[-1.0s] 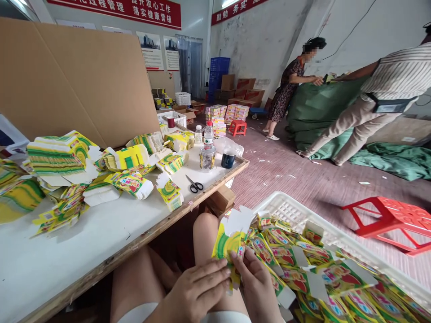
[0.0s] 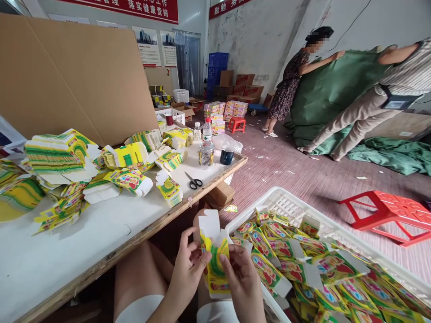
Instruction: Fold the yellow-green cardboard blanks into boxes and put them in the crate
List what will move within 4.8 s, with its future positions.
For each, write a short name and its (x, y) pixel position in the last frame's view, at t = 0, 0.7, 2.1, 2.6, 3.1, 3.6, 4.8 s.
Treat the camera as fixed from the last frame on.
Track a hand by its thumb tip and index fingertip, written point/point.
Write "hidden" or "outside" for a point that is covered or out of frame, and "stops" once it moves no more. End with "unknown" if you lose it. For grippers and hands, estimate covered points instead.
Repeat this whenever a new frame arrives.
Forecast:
yellow-green cardboard box: (215, 257) (219, 285) (309, 229) hidden hidden hidden hidden
yellow-green cardboard box: hidden hidden (169, 186) (221, 234) (215, 256) (214, 260) (220, 279)
left hand: (211, 249)/(203, 228) (218, 270)/(221, 250) (179, 197)/(175, 186) (212, 276)/(228, 265) (213, 250)/(224, 241) (211, 242)/(227, 249) (222, 269)/(219, 249)
right hand: (220, 255)/(221, 250) (237, 256)/(229, 248) (255, 247)/(261, 240) (232, 241)/(227, 239) (224, 256)/(219, 249) (229, 256)/(230, 240) (233, 255)/(226, 258)

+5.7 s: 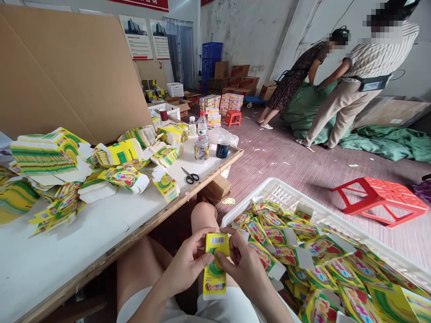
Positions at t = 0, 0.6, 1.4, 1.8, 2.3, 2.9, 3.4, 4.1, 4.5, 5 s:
yellow-green cardboard box: (215, 265) (221, 251) hidden hidden hidden hidden hidden hidden hidden hidden
yellow-green cardboard box: hidden hidden (165, 184) (210, 228) (208, 239) (212, 239) (215, 261) (213, 260) (214, 261) (286, 213)
left hand: (216, 256)/(218, 231) (215, 241)/(214, 220) (162, 202)/(166, 189) (201, 243)/(195, 211) (204, 240)/(215, 229) (206, 237)/(198, 217) (213, 258)/(210, 226) (210, 256)/(213, 230) (213, 254)/(215, 232) (172, 196)/(167, 184)
right hand: (221, 251)/(218, 234) (233, 233)/(237, 229) (232, 228)/(220, 228) (221, 233)/(221, 229) (214, 241)/(212, 235) (217, 241)/(222, 226) (226, 237)/(223, 225) (217, 248)/(216, 232) (219, 243)/(215, 233) (240, 237)/(238, 233)

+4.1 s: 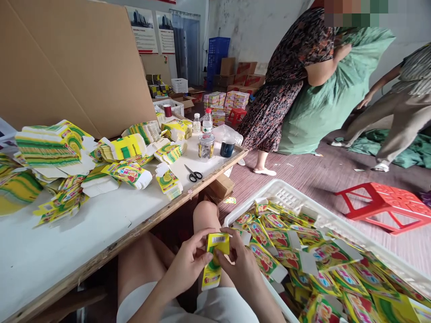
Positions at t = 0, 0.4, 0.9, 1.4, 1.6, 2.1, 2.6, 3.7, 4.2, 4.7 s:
yellow-green cardboard box: (215, 260) (217, 262) (293, 216) hidden hidden hidden hidden hidden hidden hidden
yellow-green cardboard box: hidden hidden (168, 180) (174, 184) (221, 228) (211, 250) (208, 248) (217, 264) (218, 264) (224, 255)
left hand: (213, 256)/(217, 230) (217, 255)/(219, 233) (175, 194)/(170, 181) (168, 204)/(174, 196) (203, 260)/(218, 250) (204, 241)/(217, 234) (209, 243)/(215, 234) (218, 258)/(219, 233) (216, 260)/(221, 233) (215, 243)/(215, 221)
right hand: (219, 249)/(219, 232) (223, 244)/(218, 233) (244, 238)/(241, 234) (227, 235)/(215, 235) (230, 230)/(221, 229) (217, 244)/(215, 240) (213, 247)/(211, 241) (235, 241)/(226, 236) (221, 253)/(220, 236) (242, 235)/(244, 232)

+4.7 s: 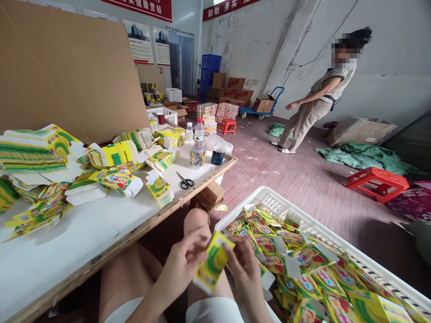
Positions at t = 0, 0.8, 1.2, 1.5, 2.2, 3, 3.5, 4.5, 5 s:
yellow-green cardboard box: hidden (161, 189) (201, 240) (195, 250) (202, 250) (208, 276) (207, 266) (211, 271) (278, 253)
left hand: (204, 249)/(205, 227) (158, 210)/(165, 202) (191, 253)/(190, 227) (194, 246)/(211, 238) (201, 240)/(202, 237) (207, 272)/(208, 238) (203, 262)/(209, 237) (206, 247)/(214, 237) (161, 203)/(165, 197)
right hand: (230, 241)/(232, 238) (215, 244)/(206, 244) (212, 246)/(213, 238) (206, 254)/(204, 248) (207, 250)/(209, 255) (220, 249)/(217, 236) (212, 251)/(214, 239) (221, 245)/(224, 245) (229, 245)/(227, 247)

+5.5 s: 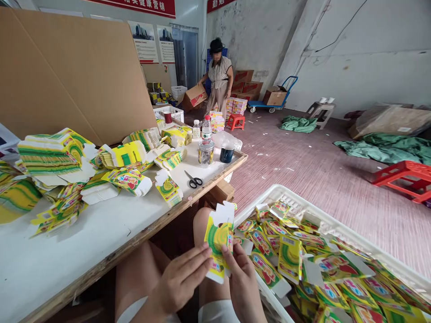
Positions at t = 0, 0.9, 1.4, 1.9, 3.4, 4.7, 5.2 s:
yellow-green cardboard box: (219, 241) (208, 259) (212, 255) (212, 281) (221, 262) (280, 256) (280, 256)
left hand: (197, 267)/(213, 259) (206, 264)/(217, 247) (208, 252)/(199, 229) (211, 276)/(212, 259) (209, 251)/(212, 234) (201, 251)/(199, 226) (210, 252)/(216, 241)
right hand: (225, 244)/(221, 236) (215, 259)/(213, 248) (218, 257)/(223, 239) (219, 255)/(214, 267) (234, 247)/(234, 241) (223, 254)/(222, 242) (220, 258)/(215, 248)

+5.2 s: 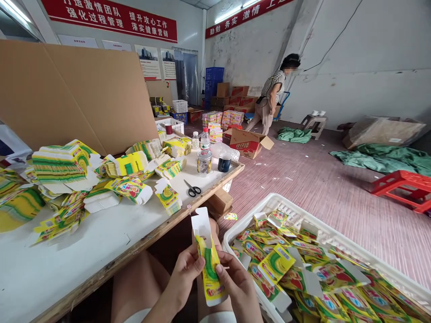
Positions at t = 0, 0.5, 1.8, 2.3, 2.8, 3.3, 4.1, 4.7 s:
yellow-green cardboard box: (209, 259) (216, 264) (215, 276) (216, 280) (215, 281) (214, 283) hidden hidden
yellow-green cardboard box: hidden hidden hidden hidden hidden hidden (168, 195) (207, 245)
left hand: (207, 257)/(214, 247) (211, 262)/(206, 236) (214, 266)/(214, 247) (213, 271)/(216, 248) (215, 272)/(215, 247) (215, 270)/(215, 250) (172, 209)/(175, 203) (204, 284)/(219, 276)
right hand: (217, 264)/(213, 255) (221, 262)/(225, 241) unknown

